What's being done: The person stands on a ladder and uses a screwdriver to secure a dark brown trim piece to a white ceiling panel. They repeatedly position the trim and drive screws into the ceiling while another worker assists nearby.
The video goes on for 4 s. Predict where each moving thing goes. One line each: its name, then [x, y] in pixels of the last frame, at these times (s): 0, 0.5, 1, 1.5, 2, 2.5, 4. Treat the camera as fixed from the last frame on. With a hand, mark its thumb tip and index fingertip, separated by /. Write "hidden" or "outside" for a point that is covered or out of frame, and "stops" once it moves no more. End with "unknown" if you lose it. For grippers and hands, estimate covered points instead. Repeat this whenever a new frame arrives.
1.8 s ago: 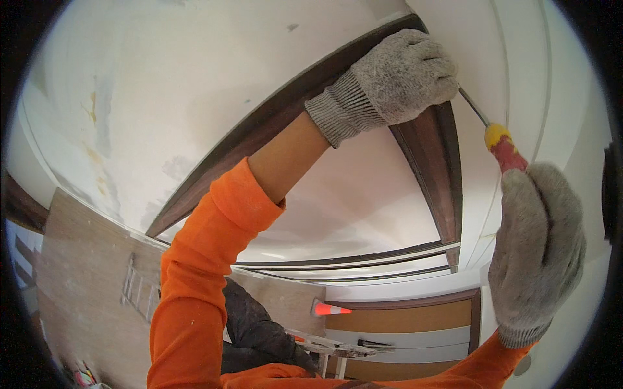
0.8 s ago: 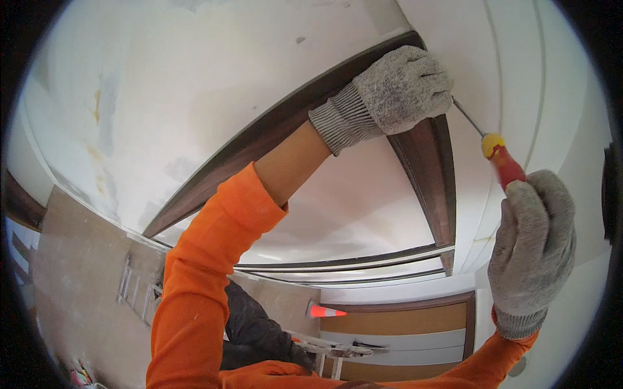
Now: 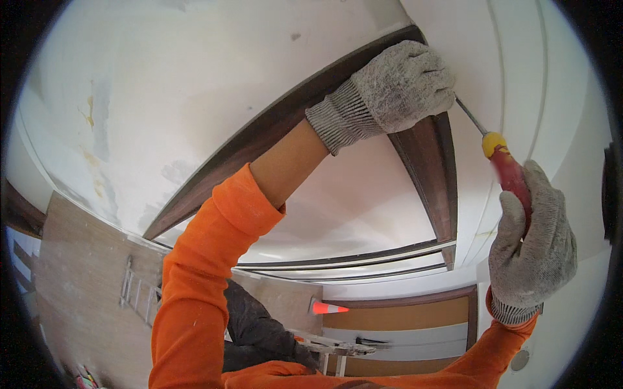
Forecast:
red and yellow screwdriver: [497, 151] [500, 149] [495, 154] [497, 154] [495, 153] [488, 145] [483, 144]
right hand: [510, 208]/[523, 172] [513, 195]/[529, 161] [495, 199]/[526, 166] [486, 201]/[516, 167] [496, 197]/[522, 167] [496, 186]/[511, 159] [492, 197]/[501, 162]

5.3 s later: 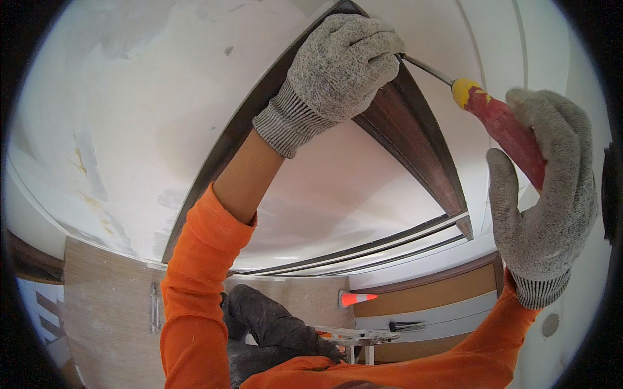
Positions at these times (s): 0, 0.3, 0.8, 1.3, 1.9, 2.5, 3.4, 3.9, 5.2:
red and yellow screwdriver: [473, 99] [459, 111] [484, 94] [460, 106] [461, 100] [462, 94] [472, 87] [464, 99] [468, 82]
left hand: [381, 74]/[388, 69] [369, 74]/[372, 73] [379, 80]/[380, 77] [369, 74]/[370, 75] [369, 74]/[369, 73] [365, 75]/[367, 71] [376, 61]/[375, 61] [374, 70]/[376, 68] [367, 69]/[374, 64]
right hand: [494, 157]/[503, 105] [472, 167]/[478, 109] [511, 126]/[521, 79] [475, 158]/[488, 104] [476, 155]/[491, 113] [479, 143]/[502, 96] [489, 141]/[496, 100] [487, 145]/[491, 111] [504, 144]/[509, 106]

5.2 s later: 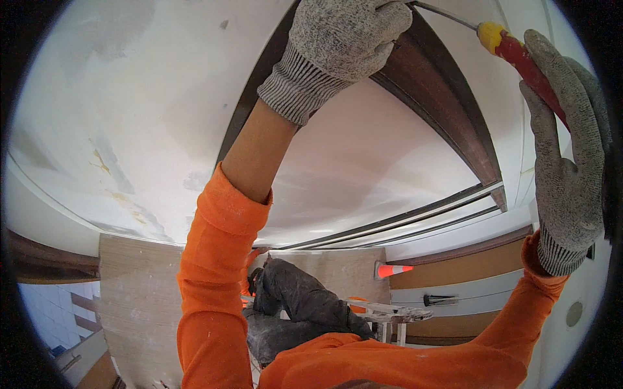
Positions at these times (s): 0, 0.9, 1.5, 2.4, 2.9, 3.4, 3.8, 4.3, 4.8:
red and yellow screwdriver: [497, 41] [498, 41] [482, 45] [485, 32] [509, 31] [529, 32] [484, 24] [469, 37] [526, 52]
left hand: [384, 30]/[390, 24] [389, 21]/[386, 19] [392, 24]/[388, 23] [388, 20]/[392, 19] [388, 15]/[387, 19] [391, 16]/[392, 15] [390, 30]/[394, 22] [390, 24]/[391, 26] [384, 16]/[381, 22]
right hand: [542, 113]/[544, 69] [549, 112]/[538, 69] [515, 96]/[521, 46] [531, 94]/[523, 51] unknown

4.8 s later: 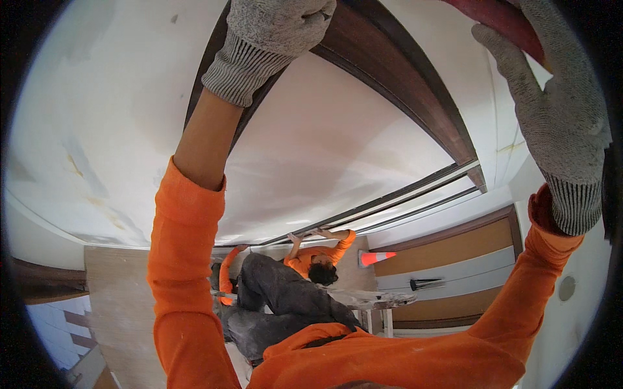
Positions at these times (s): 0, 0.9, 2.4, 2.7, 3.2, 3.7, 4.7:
red and yellow screwdriver: [487, 12] [482, 18] [378, 272] [374, 278] [385, 263] [364, 268] [394, 259]
left hand: outside outside [230, 214]/[228, 209] [240, 263]/[240, 253] [283, 302]/[281, 297] [285, 293]/[283, 292] [381, 267]/[374, 277]
right hand: [504, 59]/[500, 20] [479, 67]/[481, 25] [385, 275]/[385, 270] [386, 278]/[383, 272] [390, 263]/[385, 265] [373, 263]/[367, 264] [401, 271]/[395, 261]

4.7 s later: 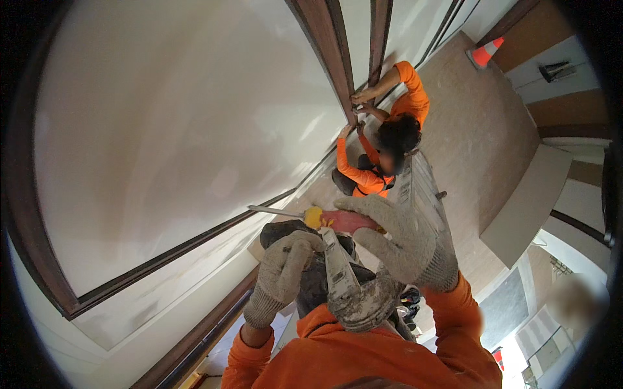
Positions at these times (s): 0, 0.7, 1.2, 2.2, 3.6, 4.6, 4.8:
red and yellow screwdriver: [319, 219] [326, 252] [343, 229] [410, 178] [441, 213] hidden hidden
left hand: [303, 243]/[319, 251] [354, 273]/[351, 254] [346, 256]/[344, 236] [359, 286]/[360, 279] unknown
right hand: [359, 237]/[347, 205] [343, 268]/[355, 235] [352, 253]/[366, 226] [389, 204]/[407, 195] [421, 228]/[439, 226] outside outside

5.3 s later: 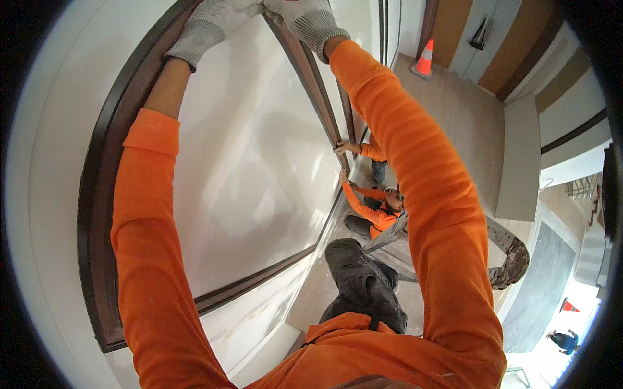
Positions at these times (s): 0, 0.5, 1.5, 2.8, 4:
red and yellow screwdriver: [387, 58] [457, 127] [458, 181] [451, 187] [462, 196]
left hand: [261, 10]/[257, 6] [259, 17]/[255, 1] [234, 11]/[244, 3] [229, 19]/[234, 14] [228, 32]/[236, 27]
right hand: [270, 3]/[278, 8] [449, 139]/[454, 140] [455, 185]/[456, 188] [451, 197]/[456, 195] [460, 198]/[460, 197]

